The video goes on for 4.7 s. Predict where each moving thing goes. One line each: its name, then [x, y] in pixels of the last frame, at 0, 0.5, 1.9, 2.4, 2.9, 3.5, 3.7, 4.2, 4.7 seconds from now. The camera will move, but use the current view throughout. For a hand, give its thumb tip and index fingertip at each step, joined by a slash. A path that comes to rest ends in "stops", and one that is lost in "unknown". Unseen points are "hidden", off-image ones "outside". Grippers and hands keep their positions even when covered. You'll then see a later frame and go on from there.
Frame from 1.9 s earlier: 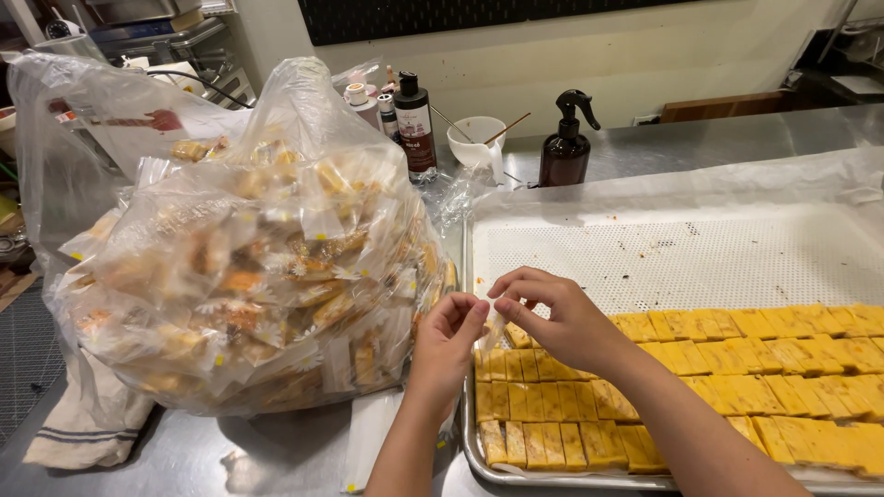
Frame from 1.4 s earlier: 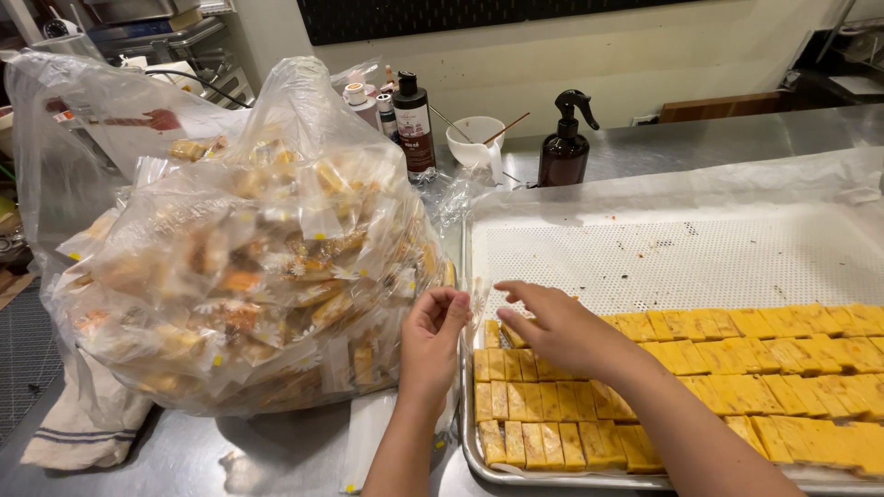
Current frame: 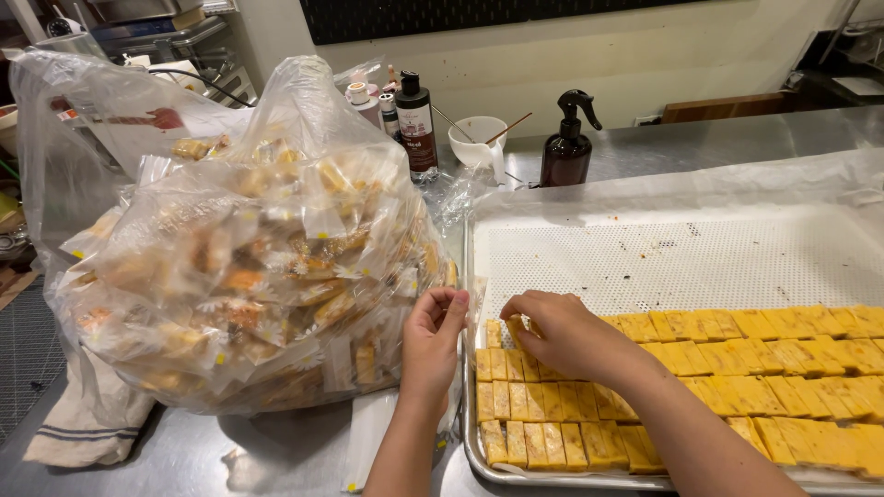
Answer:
yellow nougat bar: [517, 329] [516, 327] [517, 332] [514, 311] [517, 273] [514, 279] [513, 281] stops
left hand: [462, 294]/[463, 301] [464, 294]/[463, 301] [466, 295]/[467, 302] [464, 296]/[464, 301] [479, 298]/[476, 303] [484, 301]/[481, 306] stops
right hand: [517, 330]/[505, 322] [512, 336]/[504, 329] [528, 334]/[518, 337] [507, 317]/[512, 310] [519, 276]/[521, 260] [515, 275]/[510, 265] [517, 275]/[511, 268] [511, 280]/[501, 267] [511, 282]/[500, 265]

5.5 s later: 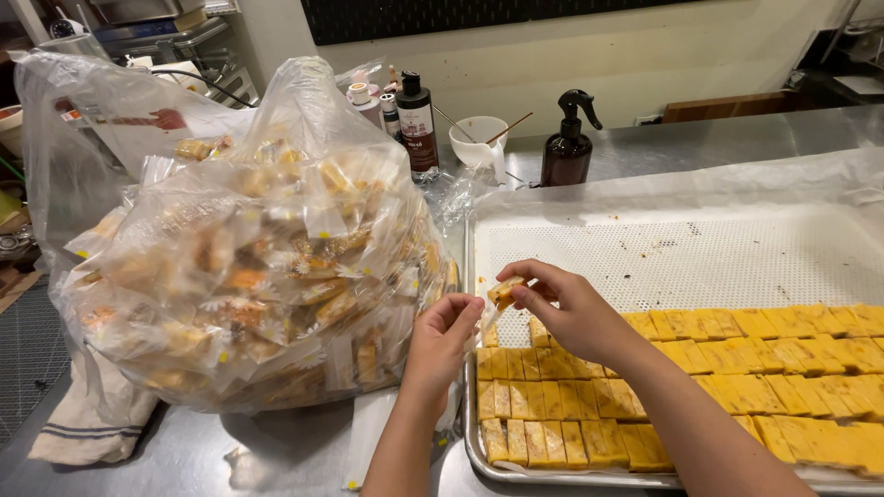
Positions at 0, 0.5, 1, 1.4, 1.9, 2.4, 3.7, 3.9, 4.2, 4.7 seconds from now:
yellow nougat bar: [507, 291] [506, 295] [505, 297] [504, 294] [507, 299] [502, 301] [493, 302] [495, 300] [496, 304] [494, 315]
left hand: [478, 302]/[482, 306] [479, 303]/[483, 307] [483, 303]/[484, 310] [493, 308]/[504, 311] [509, 320]/[499, 304] [506, 316]/[498, 308] [504, 310]/[500, 301] [504, 310]/[498, 300] [505, 314]/[499, 301] [511, 318]/[507, 305]
right hand: [511, 290]/[497, 283] [508, 294]/[491, 284] [513, 295]/[491, 278] [516, 292]/[502, 272] [511, 291]/[506, 262] [505, 296]/[503, 283] [507, 284]/[503, 299] [506, 283]/[502, 292] [509, 280]/[505, 302] [504, 289]/[500, 313]

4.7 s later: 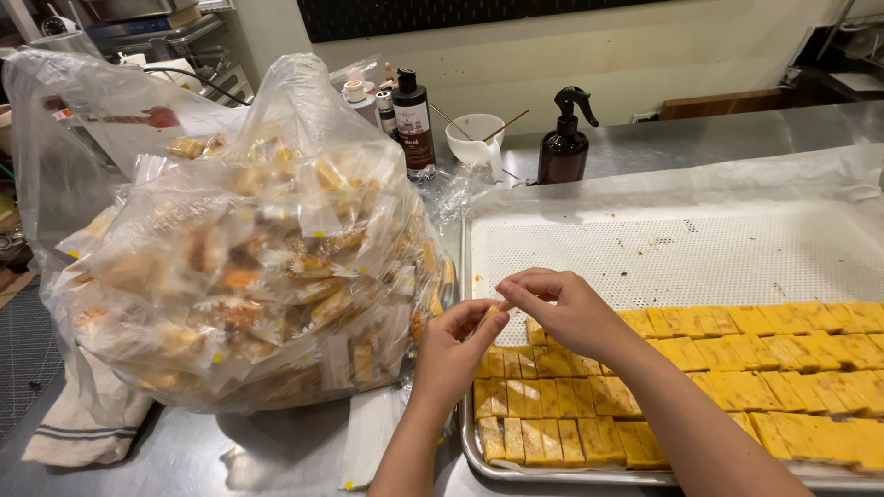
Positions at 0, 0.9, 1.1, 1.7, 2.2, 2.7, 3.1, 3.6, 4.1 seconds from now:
left hand: [508, 316]/[504, 303] [507, 320]/[507, 310] [508, 320]/[509, 311] [506, 313]/[513, 309] [496, 322]/[495, 296] [498, 312]/[491, 286] [498, 320]/[497, 310] [492, 323]/[495, 318] [503, 331]/[504, 325]
right hand: [501, 287]/[497, 312] [495, 299]/[496, 333] [497, 299]/[495, 332] [502, 298]/[491, 310] [507, 282]/[502, 304] [506, 287]/[503, 299] [507, 301]/[505, 305] [498, 304]/[495, 291] [503, 300]/[510, 318]

